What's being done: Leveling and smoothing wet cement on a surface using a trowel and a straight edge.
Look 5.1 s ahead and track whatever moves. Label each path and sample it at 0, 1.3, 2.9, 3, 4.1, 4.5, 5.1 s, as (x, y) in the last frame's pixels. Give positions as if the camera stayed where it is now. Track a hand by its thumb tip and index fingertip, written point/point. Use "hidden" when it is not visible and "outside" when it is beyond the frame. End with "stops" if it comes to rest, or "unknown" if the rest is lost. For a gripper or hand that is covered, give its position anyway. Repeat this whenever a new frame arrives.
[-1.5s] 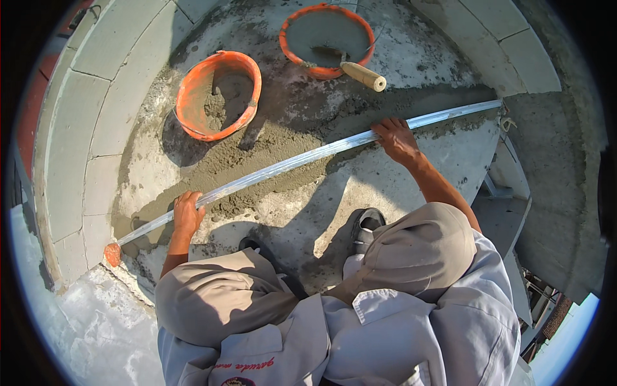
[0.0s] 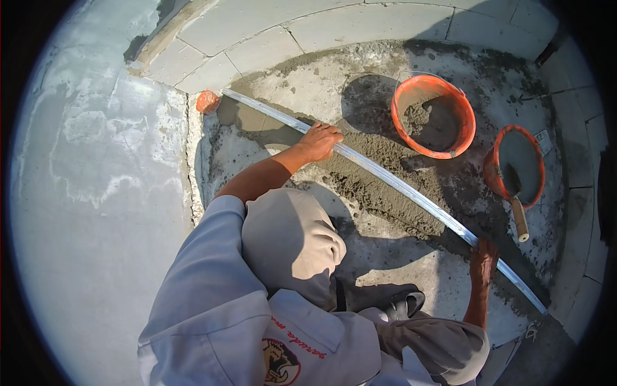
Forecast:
long metal straight edge: (401, 186) (390, 201) (415, 206) (418, 208) (418, 211) (397, 239) (391, 246)
left hand: (328, 150)/(337, 142) (329, 176)/(337, 168) (326, 160)/(336, 150) (325, 160)/(336, 150) (318, 160)/(329, 149) (297, 183)/(305, 173) (303, 198)/(310, 186)
right hand: (475, 251)/(482, 237) (478, 269)/(485, 254) (477, 249)/(480, 242) (476, 250)/(480, 243) (468, 253)/(474, 247) (447, 277)/(452, 272) (514, 235)/(523, 234)

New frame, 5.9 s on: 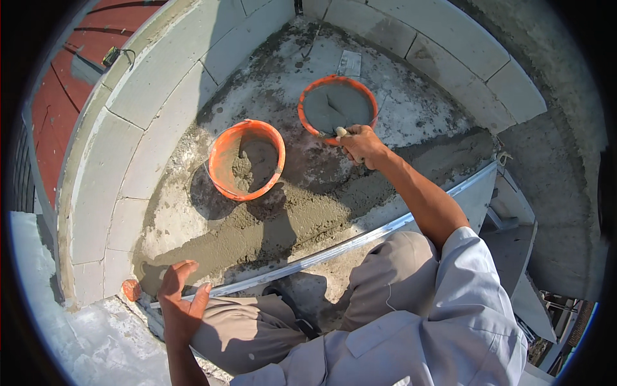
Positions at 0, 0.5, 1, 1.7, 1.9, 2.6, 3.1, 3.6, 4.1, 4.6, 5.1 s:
trowel with wooden handle: (337, 129) (377, 123) (464, 161) (489, 162) (475, 161) (478, 160) (439, 157) (350, 128) (364, 116) (440, 156) (484, 154)
left hand: (205, 290)/(192, 268) (208, 277)/(204, 260) (226, 257)/(225, 248) (221, 256)/(220, 251) (221, 258)/(220, 254) (218, 263)/(219, 254) (231, 265)/(224, 246) (243, 279)/(234, 261) (231, 279)/(226, 260) (227, 270)/(223, 251) (224, 273)/(221, 256)
right hand: (340, 138)/(342, 137) (378, 150)/(374, 138) (456, 174)/(459, 173) (485, 166)/(485, 167) (478, 170)/(477, 172) (475, 170)/(477, 171) (441, 184)/(445, 173) (355, 134)/(353, 131) (371, 138)/(372, 127) (431, 170)/(435, 167) (476, 170)/(481, 170)

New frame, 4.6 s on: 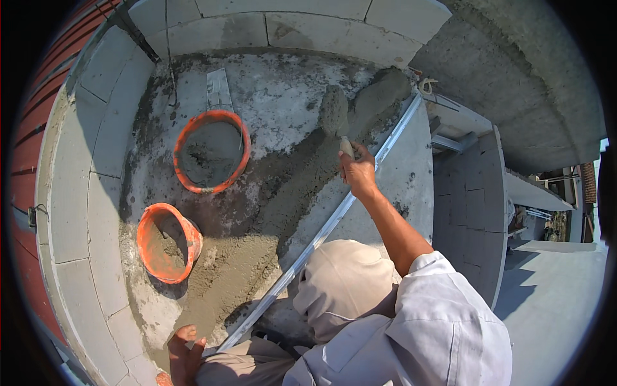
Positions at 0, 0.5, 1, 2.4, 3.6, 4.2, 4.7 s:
trowel with wooden handle: (341, 133) (396, 100) (366, 123) (362, 158) (234, 155) (296, 168) (352, 135)
left hand: (202, 343)/(191, 329) (202, 346)/(193, 334) (203, 346)/(194, 330) (205, 349)/(193, 336) (213, 364)/(200, 351) (211, 358)/(198, 343) (211, 354)/(199, 339)
right hand: (339, 152)/(346, 144) (396, 121)/(402, 117) (395, 132)/(387, 122) (365, 170)/(366, 174) (239, 155)/(251, 156) (318, 161)/(315, 151) (370, 146)/(363, 136)

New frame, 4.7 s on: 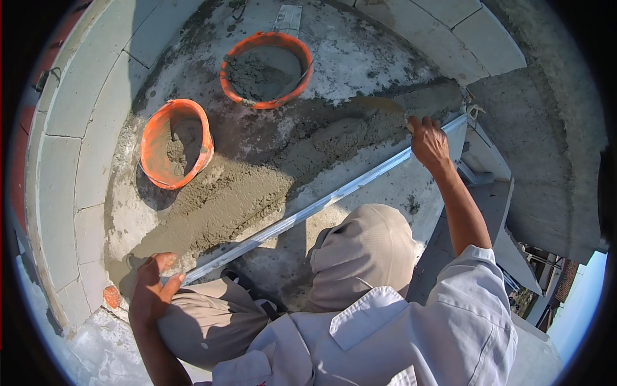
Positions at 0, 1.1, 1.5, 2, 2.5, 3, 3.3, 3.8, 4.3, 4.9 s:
trowel with wooden handle: (402, 116) (289, 81) (315, 103) (327, 158) (390, 146) (361, 118) (308, 147) (313, 150) (374, 145) (280, 198)
left hand: (180, 280)/(172, 258) (181, 292)/(172, 272) (179, 289)/(171, 270) (181, 282)/(174, 263) (179, 285)/(172, 265) (179, 287)/(171, 267) (179, 292)/(172, 270) (180, 292)/(172, 270) (178, 295)/(169, 272) (180, 297)/(171, 275)
right hand: (414, 133)/(412, 121) (300, 75)/(306, 79) (346, 110)/(341, 95) (350, 174)/(347, 156) (388, 164)/(394, 156) (378, 140)/(373, 130) (336, 164)/(327, 155) (339, 171)/(329, 159) (376, 159)/(381, 158) (292, 224)/(301, 212)

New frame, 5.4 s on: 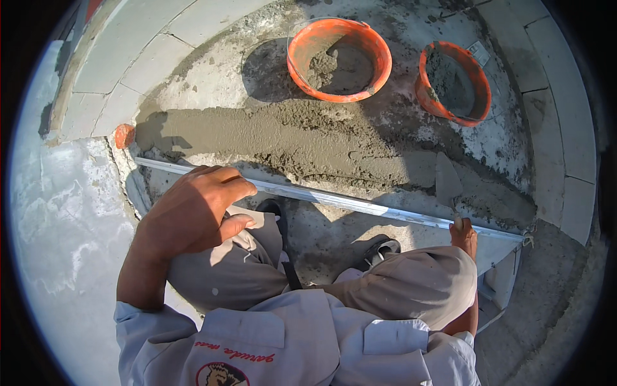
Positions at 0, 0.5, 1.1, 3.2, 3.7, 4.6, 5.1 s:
trowel with wooden handle: (452, 201) (482, 109) (465, 122) (394, 160) (401, 179) (431, 188) (403, 65)
left hand: (243, 221)/(247, 188) (252, 218)/(257, 183) (246, 220)/(250, 184) (237, 188)/(235, 158) (313, 269)/(318, 249) (294, 249)/(308, 230) (300, 161)/(307, 121)
right hand: (450, 225)/(458, 221) (486, 127)/(491, 123) (484, 153)/(479, 142) (415, 188)/(415, 165) (395, 199)/(398, 202) (425, 210)/(435, 206) (419, 93)/(424, 73)

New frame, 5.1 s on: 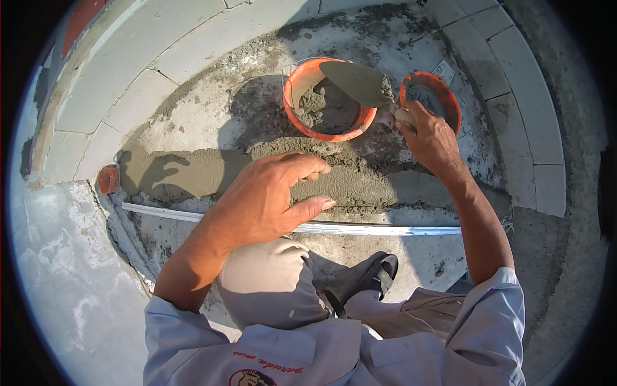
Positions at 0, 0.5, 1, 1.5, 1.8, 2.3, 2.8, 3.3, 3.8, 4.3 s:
trowel with wooden handle: (388, 102) (491, 199) (501, 204) (516, 215) (516, 206) (523, 209) (515, 195) stops
orange plastic bucket: (329, 100) (319, 101) (328, 100) (285, 50) (268, 73) (267, 75) (255, 37) (255, 95) (226, 20) (187, 61)
left hand: (326, 206)/(325, 169) (273, 92)/(272, 102) (294, 98)/(292, 108) (272, 15)/(265, 24) (300, 114)/(298, 110) (281, 106)/(275, 103) (213, 13)/(187, 21) (265, 137)/(267, 132) (223, 67)/(217, 64) (210, 83)/(206, 80)
right hand: (404, 126)/(405, 108) (490, 236)/(496, 223) (500, 238)/(504, 225) (510, 245)/(514, 233) (514, 232)/(516, 223) (520, 237)/(522, 227) (514, 225)/(516, 214) stops

